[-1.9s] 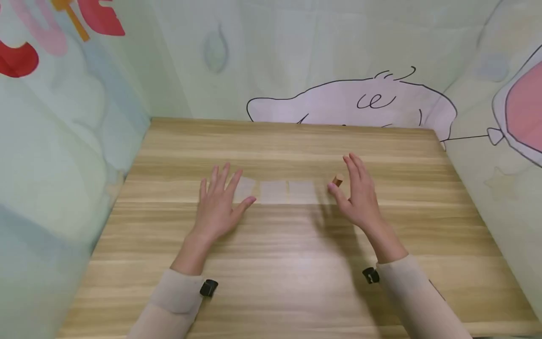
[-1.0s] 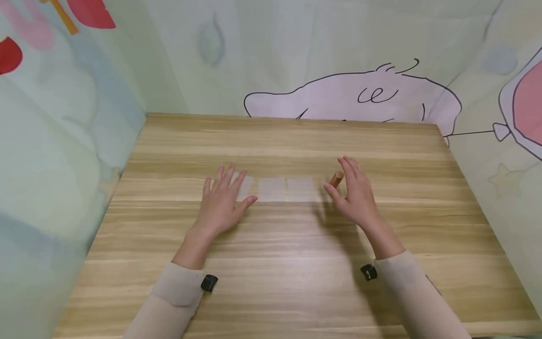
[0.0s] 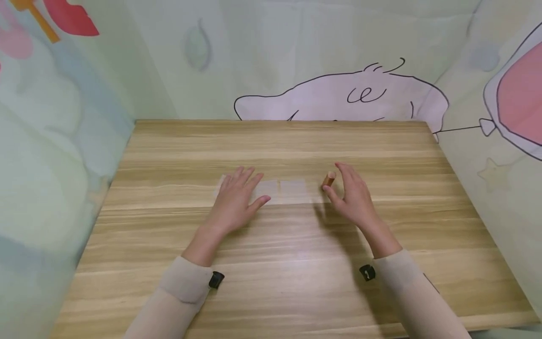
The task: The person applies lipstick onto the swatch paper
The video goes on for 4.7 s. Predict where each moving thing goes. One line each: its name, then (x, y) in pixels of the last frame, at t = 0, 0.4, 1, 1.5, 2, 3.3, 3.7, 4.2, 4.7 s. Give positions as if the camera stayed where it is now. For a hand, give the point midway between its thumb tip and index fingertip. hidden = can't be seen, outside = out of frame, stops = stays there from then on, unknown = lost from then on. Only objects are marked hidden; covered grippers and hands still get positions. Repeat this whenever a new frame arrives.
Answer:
rose-gold lipstick cap: (330, 177) (330, 177) (330, 177) (330, 177) (330, 177) hidden hidden (324, 176) (315, 176)
left hand: (256, 185) (268, 184) (284, 183) (298, 180) (314, 175) (333, 176) (331, 176) (318, 175) (310, 176)

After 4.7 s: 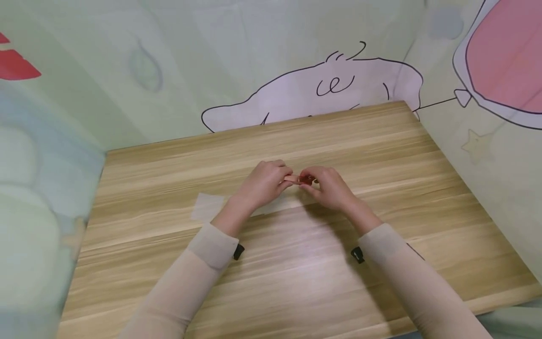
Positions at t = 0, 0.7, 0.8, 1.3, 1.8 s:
rose-gold lipstick tube: (303, 181) (290, 186) (288, 187) (280, 187) (266, 191)
rose-gold lipstick cap: (290, 179) (274, 187) (272, 188) (262, 189) (247, 193)
left hand: (283, 181) (265, 189) (262, 189) (254, 190) (243, 194)
right hand: (289, 183) (275, 189) (273, 189) (264, 189) (247, 194)

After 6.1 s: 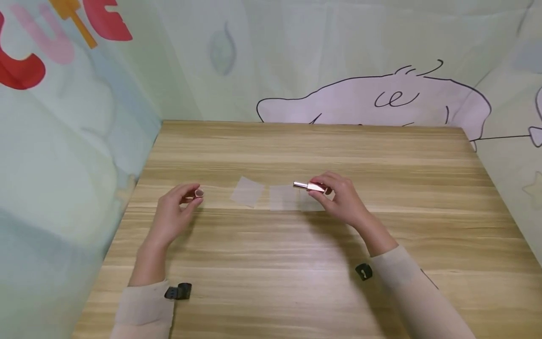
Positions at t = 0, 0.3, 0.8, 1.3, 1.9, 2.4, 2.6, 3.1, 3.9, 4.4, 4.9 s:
rose-gold lipstick tube: (313, 186) (311, 186) (311, 182) (311, 180) (311, 180) (310, 181) (309, 181) (308, 182) (298, 189) (294, 190) (292, 190)
left hand: (192, 192) (190, 194) (191, 195) (192, 195) (192, 197) (199, 186) (210, 184) (249, 182) (284, 190) (280, 193) (277, 193)
right hand: (298, 190) (298, 188) (298, 185) (299, 183) (298, 184) (299, 184) (298, 185) (296, 186) (286, 192) stops

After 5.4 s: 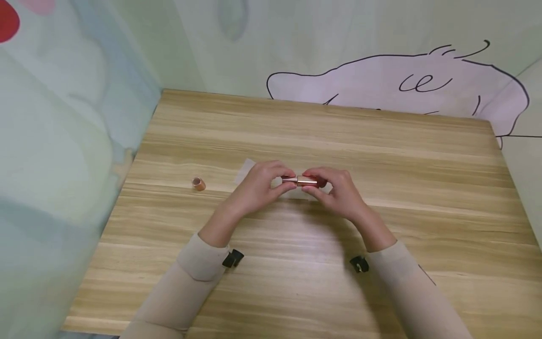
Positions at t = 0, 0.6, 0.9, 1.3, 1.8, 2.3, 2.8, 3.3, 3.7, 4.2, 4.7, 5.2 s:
rose-gold lipstick tube: (302, 181) (301, 179) (301, 178) (301, 177) (300, 174) (306, 171) (309, 171) (308, 169) (304, 170) (299, 167) (287, 166) (274, 166)
left hand: (287, 183) (285, 183) (285, 181) (285, 180) (280, 178) (258, 185) (248, 191) (243, 194) (243, 196) stops
right hand: (292, 184) (292, 183) (292, 181) (292, 179) (291, 175) (298, 172) (301, 171) (301, 170) (296, 170) (291, 168) (279, 166) (264, 167)

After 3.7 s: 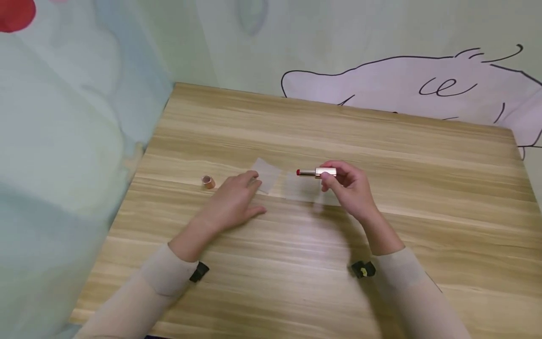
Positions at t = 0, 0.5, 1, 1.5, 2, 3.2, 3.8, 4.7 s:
rose-gold lipstick tube: (318, 172) (313, 170) (301, 168) (287, 167) (275, 167) (275, 169) (271, 174) (298, 159)
right hand: (311, 172) (305, 170) (292, 168) (276, 168) (264, 168) (262, 171) (259, 178) (283, 160)

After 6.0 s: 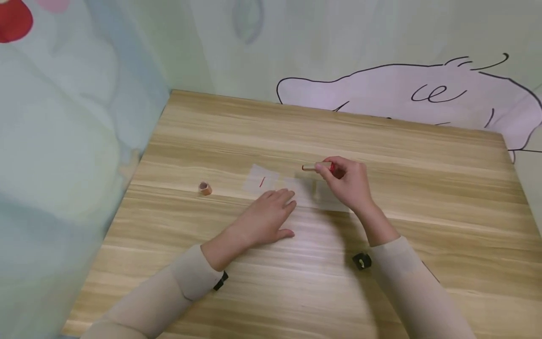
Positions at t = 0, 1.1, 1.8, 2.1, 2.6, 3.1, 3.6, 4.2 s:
rose-gold lipstick tube: (320, 168) (310, 180) (311, 181) (309, 184) (309, 189) (315, 178) (324, 174) (335, 171)
left hand: (284, 218) (282, 219) (282, 219) (282, 219) (282, 219) (282, 218) (286, 217) (300, 219)
right hand: (307, 167) (297, 181) (297, 182) (297, 186) (296, 190) (303, 179) (313, 173) (323, 170)

